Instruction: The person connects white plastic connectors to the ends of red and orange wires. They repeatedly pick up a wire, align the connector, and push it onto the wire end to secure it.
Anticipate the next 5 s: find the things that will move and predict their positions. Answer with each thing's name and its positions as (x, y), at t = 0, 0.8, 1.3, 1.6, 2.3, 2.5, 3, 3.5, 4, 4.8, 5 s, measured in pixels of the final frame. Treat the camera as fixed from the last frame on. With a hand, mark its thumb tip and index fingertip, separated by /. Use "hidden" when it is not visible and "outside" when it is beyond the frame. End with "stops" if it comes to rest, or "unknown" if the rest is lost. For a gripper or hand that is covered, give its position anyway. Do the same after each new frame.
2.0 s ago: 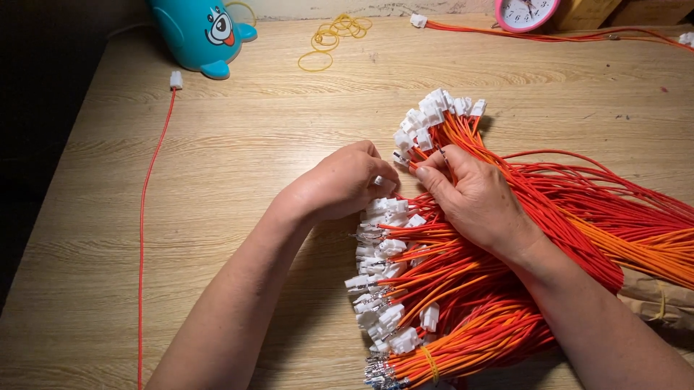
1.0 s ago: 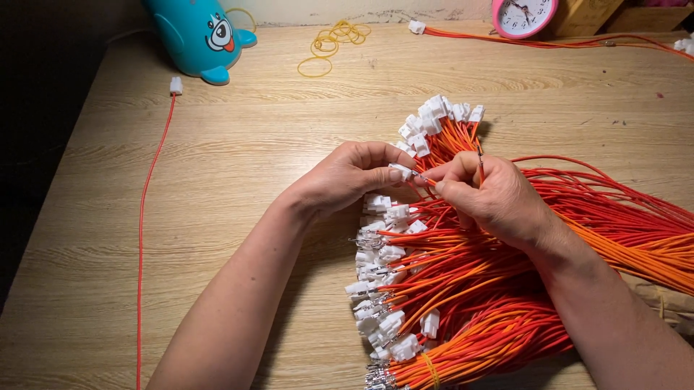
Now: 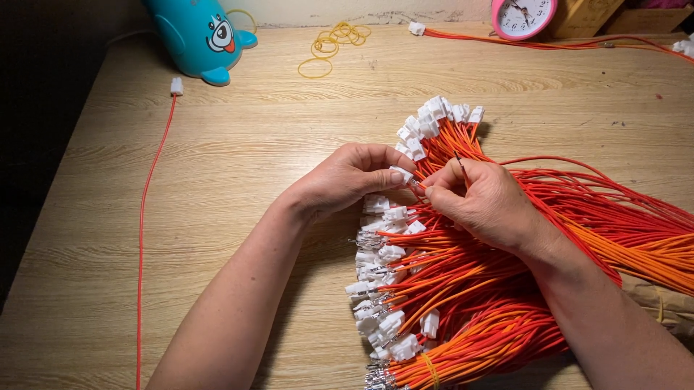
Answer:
white plastic connector: (401, 174) (403, 179) (405, 181) (389, 188) (387, 188) (386, 188) (385, 188) (385, 187) (385, 187) hidden hidden
bunch of red and orange wires with metal terminals: (464, 175) (459, 178) (457, 179) (452, 179) (437, 181) (433, 180) (422, 189) (419, 188) (421, 187) (503, 126) (489, 129)
left hand: (413, 185)/(423, 173) (416, 189)/(424, 174) (420, 190)/(427, 177) (405, 197)/(411, 182) (423, 167)/(426, 169) (434, 172)/(435, 172) (401, 213)/(392, 187) (336, 170)/(338, 164) (375, 174)/(375, 171) (393, 174)/(389, 170) (385, 177)/(389, 171)
right hand: (429, 199)/(431, 202) (425, 197)/(429, 201) (424, 191)/(425, 196) (427, 190)/(425, 187) (421, 188)/(413, 186) (430, 182)/(420, 186) (423, 189)/(421, 194) (424, 184)/(418, 188) (423, 180)/(416, 182) (504, 123)/(498, 134) (490, 132)/(488, 143)

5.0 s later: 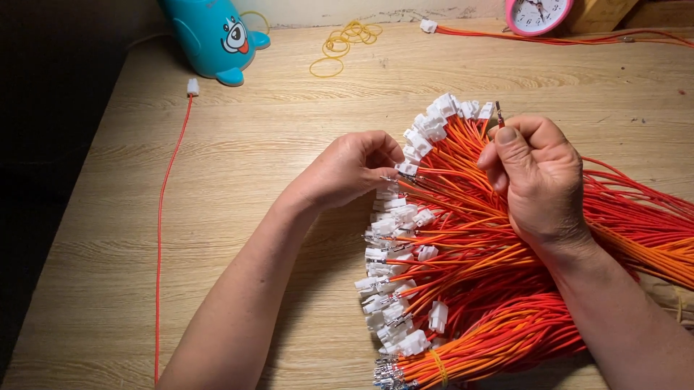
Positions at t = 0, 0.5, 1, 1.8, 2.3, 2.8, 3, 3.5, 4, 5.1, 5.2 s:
white plastic connector: hidden hidden hidden hidden hidden hidden hidden (402, 173) (412, 158) (418, 164) (416, 163)
bunch of red and orange wires with metal terminals: (501, 126) (499, 128) (479, 139) (440, 163) (456, 166) (468, 164) (477, 153) (469, 160) (453, 158) (461, 169) (460, 168)
left hand: (396, 174)/(399, 168) (392, 192)/(407, 164) (411, 178)/(426, 172) (438, 169)/(442, 152) (407, 179)/(399, 176) (411, 224)/(407, 208) (411, 222)/(406, 207) (398, 183)/(397, 166) (408, 167)/(407, 169) (411, 165)/(416, 154) (411, 161)/(416, 154)
right hand: (502, 128)/(500, 139) (500, 131)/(497, 140) (480, 143)/(474, 150) (446, 182)/(438, 170) (439, 170)/(440, 190) (441, 169)/(438, 181) (452, 153)/(451, 165) (445, 162)/(442, 174) (436, 162)/(440, 186) (434, 182)/(440, 189) (433, 184)/(438, 189)

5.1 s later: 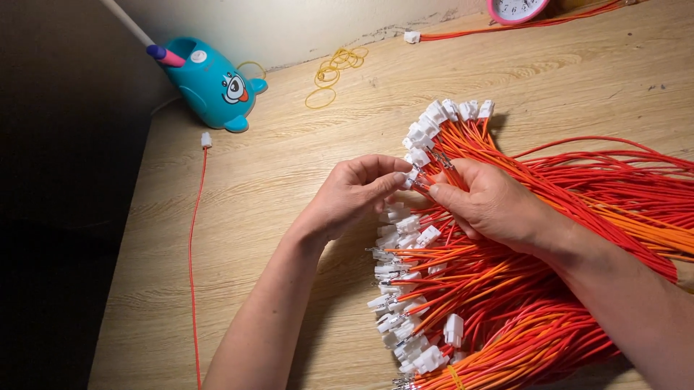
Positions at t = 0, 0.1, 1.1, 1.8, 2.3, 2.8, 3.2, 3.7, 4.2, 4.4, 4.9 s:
white plastic connector: (411, 178) (409, 177) (413, 184) (412, 179) (412, 177) (415, 186) (416, 182) (420, 185) (421, 170) (413, 151) hidden
bunch of red and orange wires with metal terminals: (453, 177) (452, 175) (462, 178) (464, 177) (464, 176) (466, 180) (467, 176) (462, 174) (436, 202) (442, 187) (456, 177)
left hand: (403, 180)/(408, 168) (403, 176)/(408, 167) (406, 183)/(411, 173) (412, 178)/(406, 166) (410, 179)/(405, 165) (411, 187)/(407, 175) (413, 183)/(414, 168) (416, 186)/(418, 172) (420, 169)/(417, 158) (402, 154)/(410, 138) (393, 192)/(393, 186)
right hand: (428, 193)/(436, 199) (428, 195)/(434, 199) (434, 194)/(437, 196) (436, 186)/(436, 186) (437, 183)/(436, 185) (438, 188)/(438, 190) (438, 187)/(441, 190) (434, 184)/(435, 193) (416, 201)/(413, 210) (430, 192)/(425, 206) (429, 177)/(421, 188)

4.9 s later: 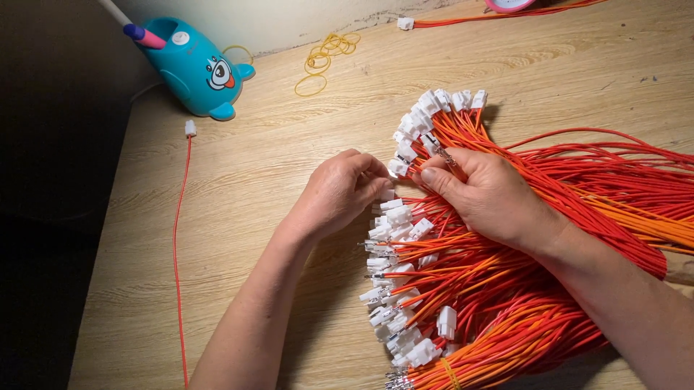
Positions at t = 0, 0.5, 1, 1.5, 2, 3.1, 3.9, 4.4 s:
white plastic connector: hidden hidden (405, 218) (403, 210) (410, 191) (407, 181) (410, 172) (411, 175)
left hand: (387, 184)/(387, 178) (406, 197)/(404, 200) (407, 233)/(414, 202) (406, 216)/(400, 210) (409, 187)/(415, 182) (422, 193)/(423, 183) (418, 175)/(418, 169) (411, 173)/(414, 167)

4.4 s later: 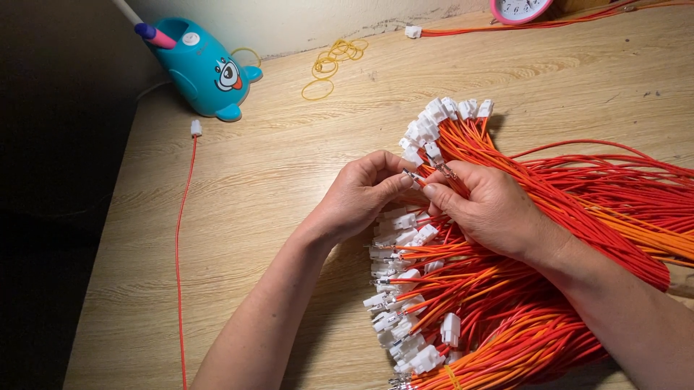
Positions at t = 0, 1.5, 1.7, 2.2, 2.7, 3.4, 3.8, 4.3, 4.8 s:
right hand: (428, 184)/(424, 190) (429, 191)/(427, 202) (428, 193)/(428, 207) (428, 193)/(426, 206) (428, 194)/(428, 208) (427, 192)/(425, 205) (423, 187)/(422, 200) (438, 191)/(444, 204) (447, 189)/(450, 204)

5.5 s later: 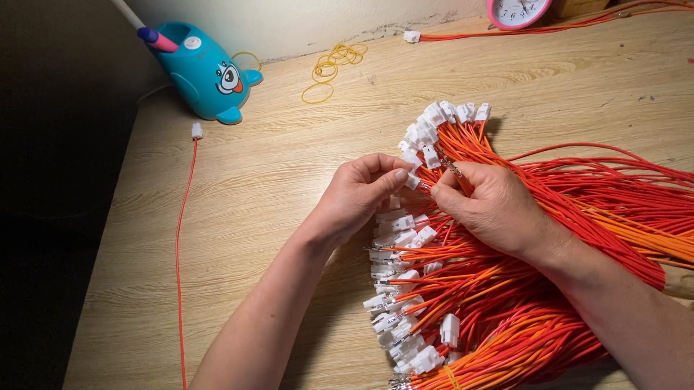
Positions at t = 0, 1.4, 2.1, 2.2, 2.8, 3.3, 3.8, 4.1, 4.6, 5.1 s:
white plastic connector: (412, 181) (443, 158) (438, 153) (435, 149) (443, 146) hidden hidden hidden hidden hidden
bunch of red and orange wires with metal terminals: (462, 181) (487, 159) (485, 152) (486, 149) (478, 155) (476, 155) (461, 184) (464, 158) (473, 152) (478, 154)
left hand: (409, 174)/(413, 172) (444, 161)/(445, 145) (438, 153)/(438, 138) (436, 150)/(433, 138) (440, 142)/(444, 131) (442, 156)/(446, 150) (413, 125)/(436, 123) (416, 151)/(420, 143) (422, 193)/(420, 183) (421, 164)/(425, 166)
right hand: (436, 188)/(440, 202) (457, 167)/(455, 169) (461, 163)/(461, 176) (469, 151)/(469, 147) (458, 160)/(460, 164) (455, 165)/(454, 171) (433, 184)/(434, 186) (448, 168)/(450, 175) (452, 159)/(452, 168) (450, 161)/(452, 172)

